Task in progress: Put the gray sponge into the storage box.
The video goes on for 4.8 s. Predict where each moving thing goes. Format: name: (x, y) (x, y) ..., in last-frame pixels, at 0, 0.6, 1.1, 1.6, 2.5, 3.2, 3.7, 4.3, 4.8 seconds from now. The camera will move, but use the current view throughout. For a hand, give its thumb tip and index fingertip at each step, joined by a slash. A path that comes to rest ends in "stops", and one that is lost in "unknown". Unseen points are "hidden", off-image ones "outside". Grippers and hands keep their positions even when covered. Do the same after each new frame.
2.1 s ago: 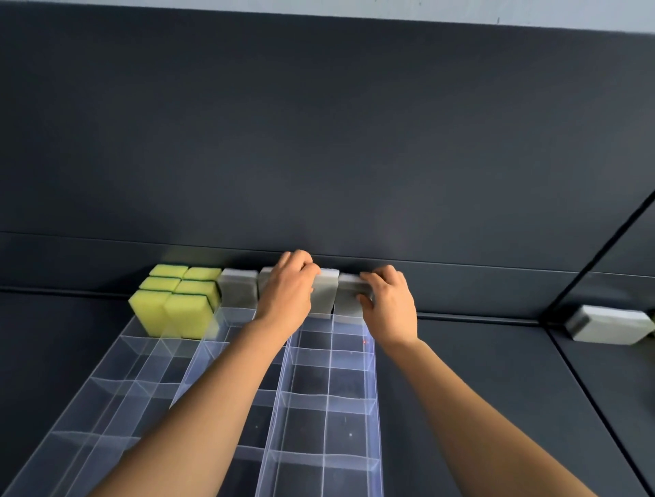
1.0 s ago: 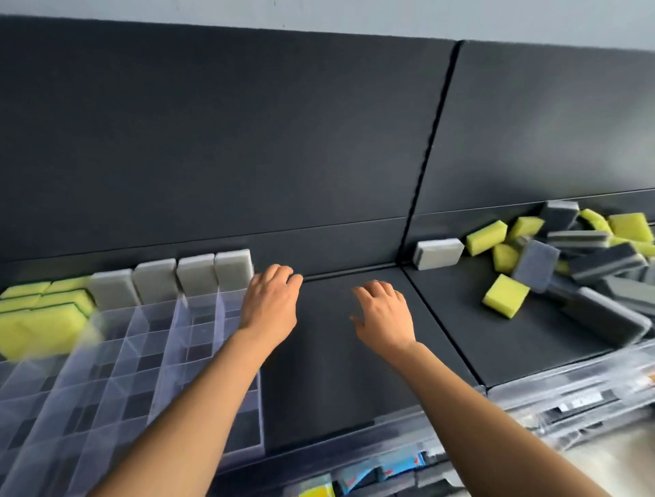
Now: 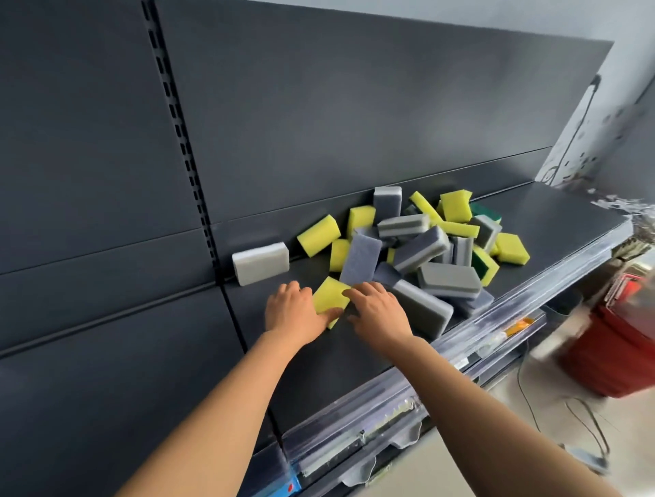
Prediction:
yellow sponge: (318, 235) (323, 233) (328, 242) (290, 271) outside outside outside outside outside
yellow sponge: (330, 299) (340, 264) (362, 250) (330, 258) outside outside outside outside outside
left hand: (340, 308)/(306, 297) (313, 250)/(328, 225) (329, 250)/(318, 220) (292, 266)/(285, 245) outside unknown
right hand: (346, 313)/(341, 286) (346, 262)/(348, 244) (371, 246)/(374, 215) (336, 244)/(339, 230) outside outside outside outside outside

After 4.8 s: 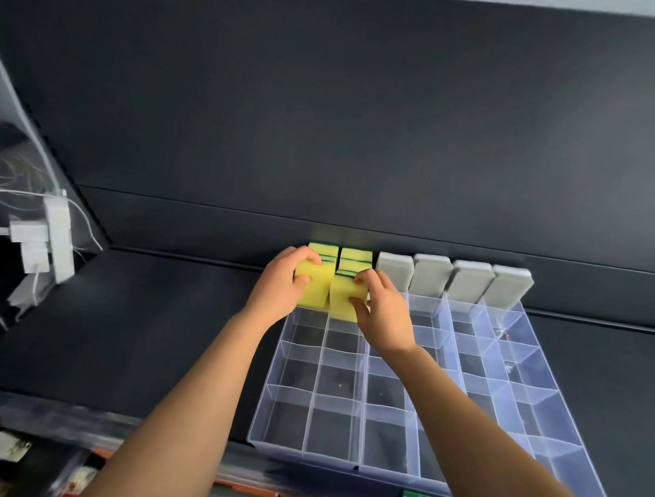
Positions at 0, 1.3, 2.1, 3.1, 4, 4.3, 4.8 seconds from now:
yellow sponge: (315, 284) hidden (306, 300) stops
left hand: (306, 276)/(321, 264) (335, 302)/(341, 283) outside outside outside outside outside
right hand: (354, 297)/(354, 281) (385, 317)/(393, 290) outside outside outside outside outside

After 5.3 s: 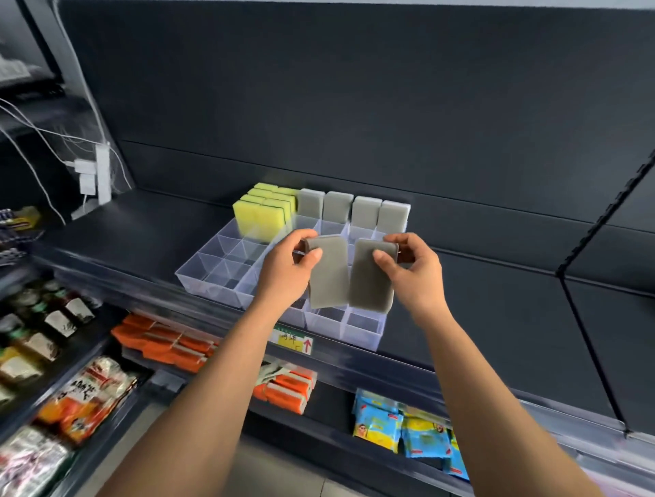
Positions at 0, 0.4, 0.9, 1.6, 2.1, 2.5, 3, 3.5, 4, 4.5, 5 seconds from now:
gray sponge: (327, 272) (299, 218) (298, 198) (304, 207) (302, 211) (307, 218) (304, 217) stops
gray sponge: (372, 275) (333, 202) (323, 209) (323, 218) (324, 218) (324, 220) (329, 221) stops
left hand: (317, 248)/(318, 233) (288, 207)/(291, 192) (287, 189)/(292, 174) (295, 196)/(303, 183) (292, 201)/(300, 190) (287, 217)/(302, 212) (312, 219)/(318, 205) (402, 278)/(419, 266) (590, 337)/(611, 328) outside outside
right hand: (377, 251)/(384, 241) (348, 202)/(355, 192) (334, 214)/(335, 204) (334, 221)/(335, 207) (336, 221)/(334, 208) (336, 227)/(335, 214) (344, 231)/(354, 208) (472, 297)/(484, 275) outside outside outside

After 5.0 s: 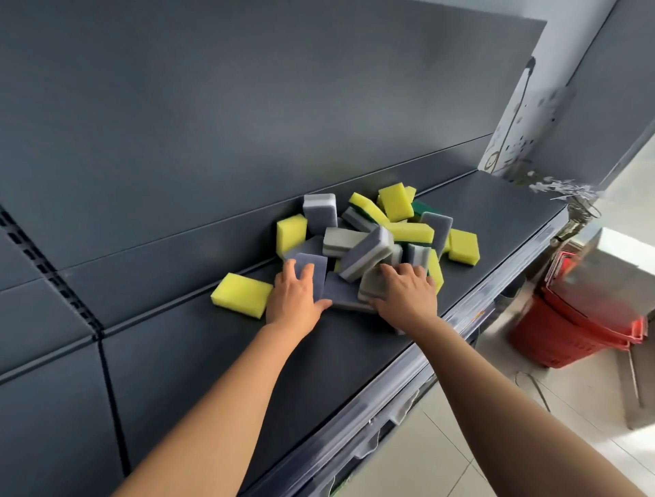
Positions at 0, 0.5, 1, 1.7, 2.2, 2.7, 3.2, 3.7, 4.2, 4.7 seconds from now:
gray sponge: (310, 275) (301, 293) (226, 372) outside hidden hidden hidden outside outside outside
gray sponge: (381, 284) (365, 292) (278, 349) outside hidden outside outside outside outside outside
left hand: (329, 296)/(307, 260) (294, 297)/(293, 261) (234, 348)/(224, 341) unknown
right hand: (369, 294)/(383, 267) (341, 284)/(361, 265) (258, 323)/(256, 305) outside unknown

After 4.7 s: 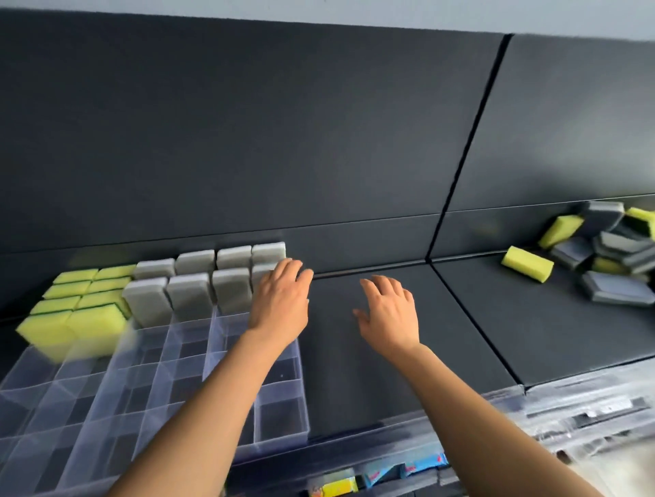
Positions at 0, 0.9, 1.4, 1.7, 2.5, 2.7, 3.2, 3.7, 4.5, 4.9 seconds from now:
gray sponge: (618, 288) (618, 288) (618, 288) (617, 288) (599, 264) (563, 275) (474, 329) (327, 397) (124, 335) (109, 330)
gray sponge: (640, 256) (640, 256) (640, 256) outside (617, 243) (589, 262) (499, 307) (377, 354) (191, 305) (181, 322)
left hand: (299, 308)/(304, 283) (527, 291)/(535, 276) (608, 282)/(605, 258) (609, 299)/(607, 271) (583, 256)/(565, 245) (545, 279)/(527, 254) (451, 325)/(435, 313) (308, 386)/(285, 355) (114, 327)/(96, 300) (99, 319)/(96, 292)
right hand: (357, 309)/(364, 280) (595, 313)/(596, 286) (650, 273)/(632, 252) (642, 273)/(635, 263) (647, 244)/(648, 221) (617, 255)/(611, 233) (516, 298)/(509, 271) (384, 344)/(386, 312) (198, 298)/(202, 275) (194, 316)/(184, 294)

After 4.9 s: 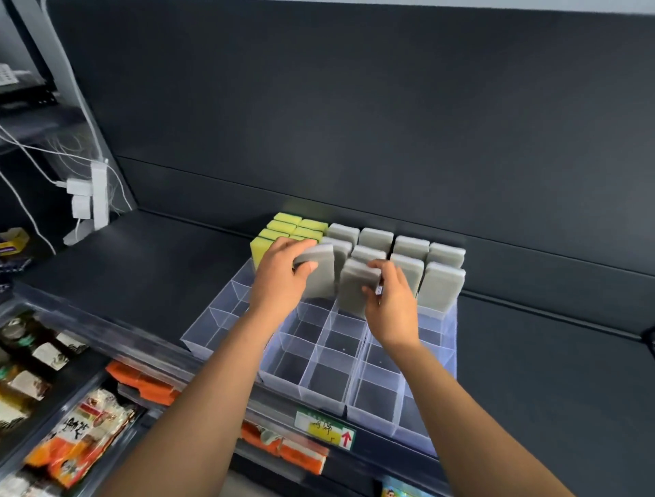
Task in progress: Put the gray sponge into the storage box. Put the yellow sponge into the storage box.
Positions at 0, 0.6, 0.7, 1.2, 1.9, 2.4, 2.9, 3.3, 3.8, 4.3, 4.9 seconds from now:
gray sponge: (316, 271) (324, 284) stops
left hand: (310, 259)/(313, 238) (316, 273)/(327, 255) (317, 278)/(327, 260) (325, 286)/(333, 261) (485, 384)/(514, 372) outside outside outside outside outside outside
right hand: (370, 287)/(369, 265) (367, 297)/(364, 275) (367, 298)/(362, 276) (370, 304)/(380, 269) (601, 433)/(621, 395) outside outside outside outside outside outside

